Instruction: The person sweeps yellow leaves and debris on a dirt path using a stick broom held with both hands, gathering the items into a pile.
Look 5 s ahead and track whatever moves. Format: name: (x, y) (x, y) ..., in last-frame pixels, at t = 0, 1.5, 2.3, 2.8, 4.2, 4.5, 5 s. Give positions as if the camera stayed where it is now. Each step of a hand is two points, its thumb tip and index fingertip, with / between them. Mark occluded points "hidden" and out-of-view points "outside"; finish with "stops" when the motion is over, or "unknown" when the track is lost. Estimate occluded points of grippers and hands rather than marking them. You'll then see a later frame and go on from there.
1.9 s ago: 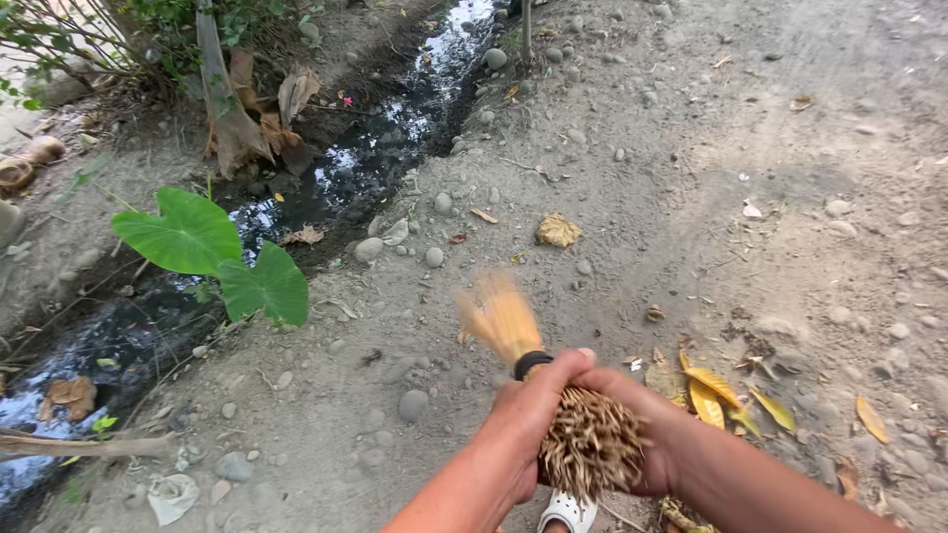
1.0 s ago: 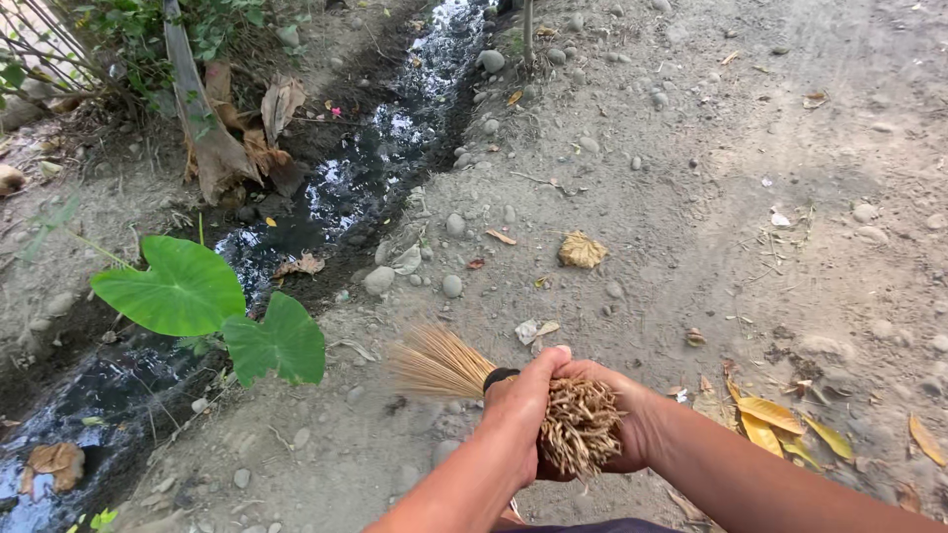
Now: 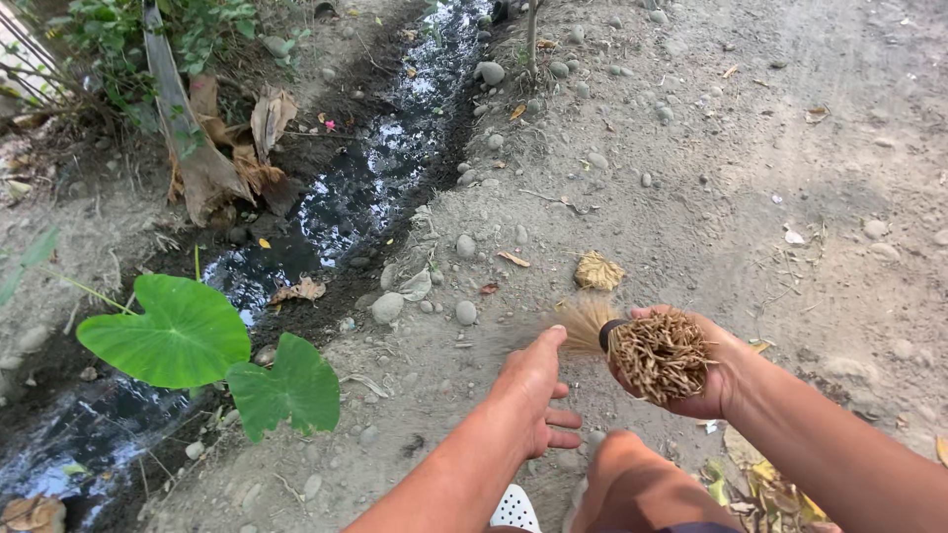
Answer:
stick broom with black band: (619, 341) (673, 171) (523, 101) (521, 83) (508, 58) (546, 54) (581, 58)
left hand: (560, 327)/(540, 354) (611, 164)/(594, 200) (516, 107)/(533, 131) (502, 101)/(511, 129) (475, 101)/(485, 130) (489, 90)/(495, 121) (533, 42)/(540, 78)
right hand: (631, 311)/(617, 326) (690, 161)/(673, 174) (541, 89)/(525, 101) (529, 77)/(520, 87) (521, 50)/(513, 64) (558, 39)/(549, 42) (600, 40)/(586, 48)

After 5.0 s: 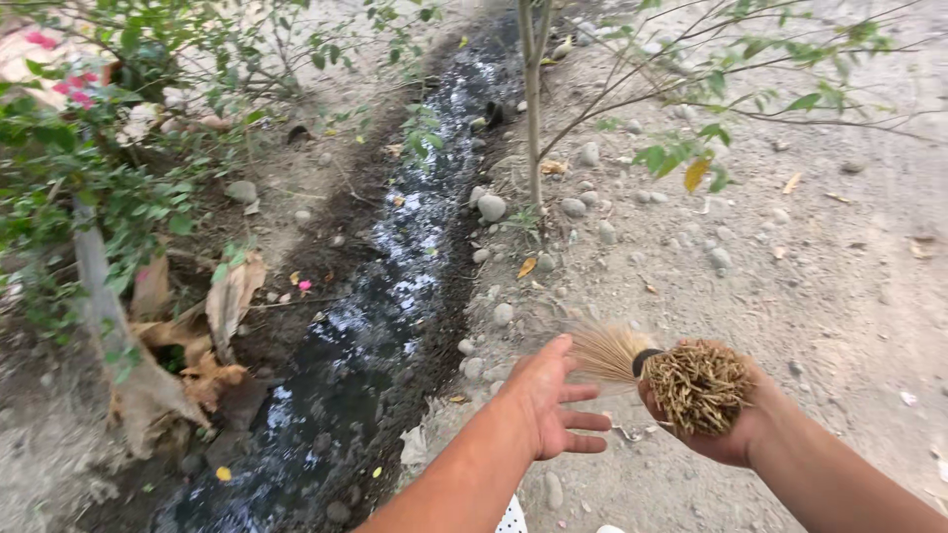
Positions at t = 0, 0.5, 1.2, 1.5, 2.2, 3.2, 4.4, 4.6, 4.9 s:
stick broom with black band: (652, 367) (601, 304) (530, 297) (553, 295) (555, 277) (597, 248) (628, 306) (606, 336) (671, 416)
left hand: (565, 339)/(579, 365) (556, 305)/(570, 330) (525, 289)/(554, 315) (478, 292)/(487, 313) (464, 304)/(476, 326) (472, 308)/(484, 330) (482, 326)/(489, 347) (564, 345)/(574, 382) (653, 396)/(639, 426)
right hand: (684, 337)/(660, 351) (640, 285)/(611, 298) (551, 280)/(538, 295) (566, 264)/(550, 269) (566, 252)/(538, 254) (626, 223)/(595, 217) (669, 292)/(633, 293) (642, 342)/(612, 350) (736, 410)/(698, 418)

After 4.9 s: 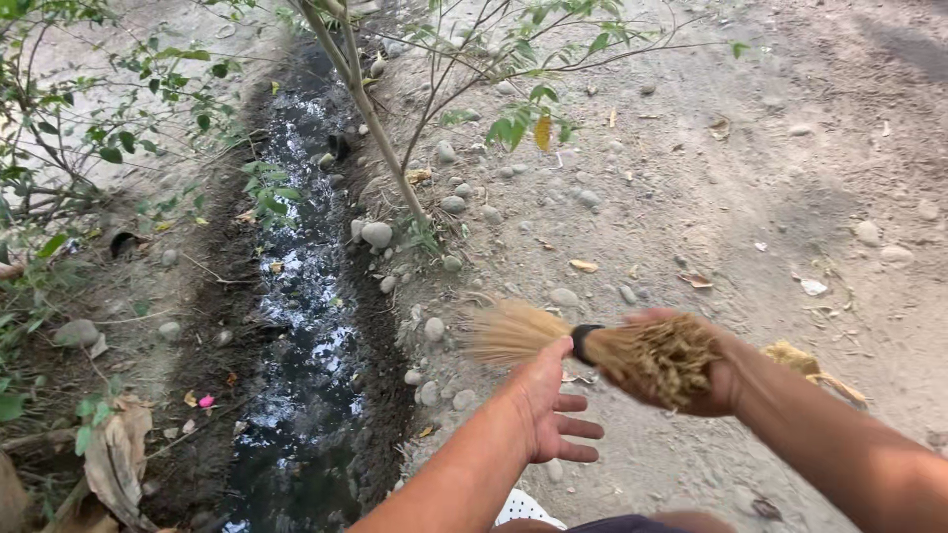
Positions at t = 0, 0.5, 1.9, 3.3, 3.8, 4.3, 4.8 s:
stick broom with black band: (590, 345) (674, 409) outside outside hidden hidden hidden
left hand: (570, 336)/(571, 366) (753, 363)/(787, 394) outside outside unknown
right hand: (632, 316)/(609, 336) (740, 391)/(710, 428) outside unknown

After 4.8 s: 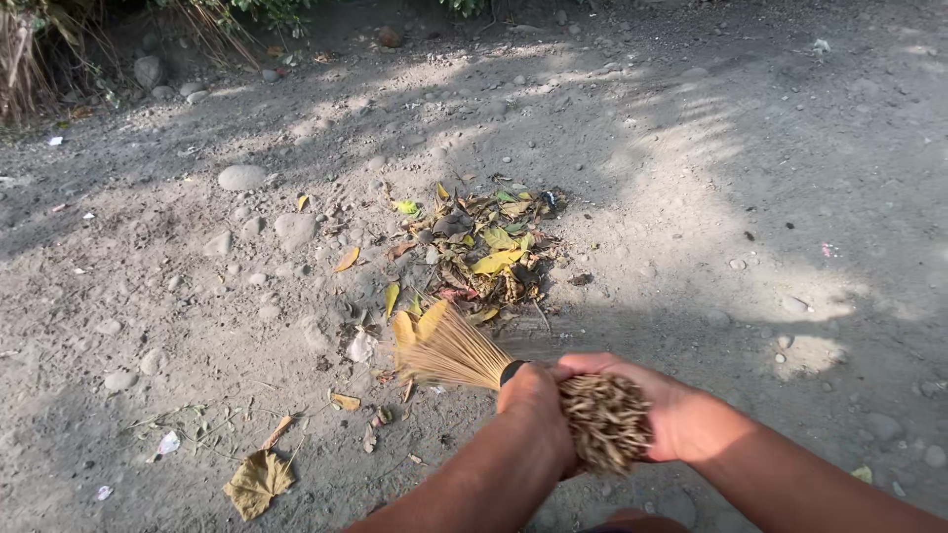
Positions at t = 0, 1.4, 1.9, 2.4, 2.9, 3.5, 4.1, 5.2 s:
stick broom with black band: (518, 378) (534, 265) (622, 234) (635, 213) (613, 198) (614, 188) (572, 187) (607, 141)
pile of yellow leaves and debris: (468, 266) (464, 233) (490, 213) (508, 188) (521, 171) (512, 184) (458, 197) (471, 168)
small round orange fruit: hidden hidden (521, 240) (539, 219) stops
left hand: (543, 362)/(572, 371) (534, 258)/(548, 268) (623, 230)/(642, 238) (662, 213)/(685, 218) (614, 197)/(633, 206) (616, 179)/(636, 188) (541, 180)/(561, 189) (631, 136)/(653, 144)
right hand: (562, 366)/(553, 392) (548, 258)/(545, 275) (636, 230)/(631, 242) (684, 201)/(680, 217) (645, 189)/(639, 201) (625, 181)/(625, 192) (574, 182)/(573, 190) (652, 116)/(652, 128)

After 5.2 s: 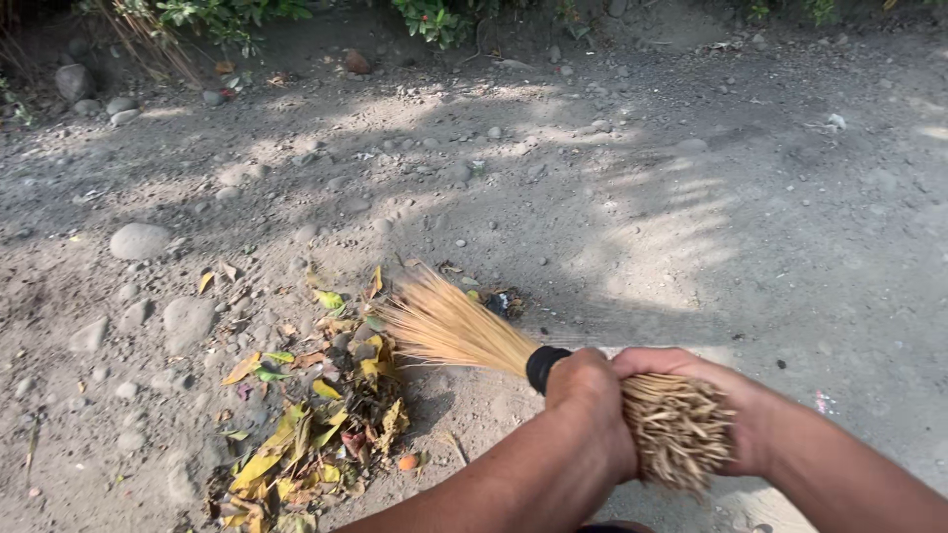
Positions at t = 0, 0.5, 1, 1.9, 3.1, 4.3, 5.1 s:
stick broom with black band: (551, 370) (519, 358) (608, 334) (486, 319) (402, 224) (317, 167) (373, 169)
pile of yellow leaves and debris: (326, 407) (351, 407) (351, 394) (315, 376) (207, 313) (274, 215) (405, 160)
left hand: (594, 358)/(627, 372) (519, 345)/(542, 353) (609, 327)/(637, 336) (490, 310)/(512, 315) (415, 222)/(439, 213) (323, 181)/(332, 171) (354, 126)/(380, 145)
right hand: (617, 369)/(611, 395) (540, 358)/(528, 376) (617, 329)/(616, 344) (499, 303)/(499, 324) (406, 209)/(411, 224) (330, 149)/(337, 171) (382, 150)/(401, 167)

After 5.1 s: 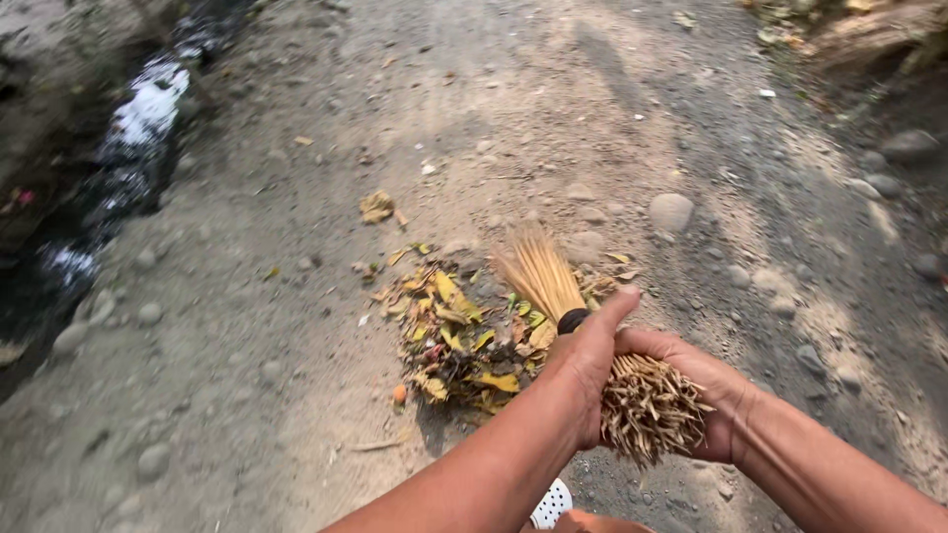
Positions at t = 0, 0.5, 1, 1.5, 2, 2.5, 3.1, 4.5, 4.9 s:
stick broom with black band: (578, 324) (527, 469) (607, 332) (648, 302) (649, 285) (580, 370) (528, 342) (464, 292) (461, 324)
pile of yellow leaves and debris: (481, 329) (481, 329) (526, 307) (574, 292) (556, 279) (577, 260) (525, 277) (425, 265) (446, 224)
left hand: (625, 293)/(641, 339) (587, 403)/(599, 440) (632, 281)/(649, 295) (709, 253)/(711, 278) (691, 268)/(699, 285) (635, 308)/(638, 329) (580, 318)/(580, 343) (487, 293)/(501, 316) (496, 267)/(504, 286)
right hand: (616, 337)/(594, 363) (583, 434)/(577, 471) (621, 299)/(618, 321) (701, 286)/(696, 323) (674, 292)/(660, 310) (621, 327)/(618, 355) (574, 338)/(567, 371) (482, 318)/(470, 340) (490, 288)/(482, 311)

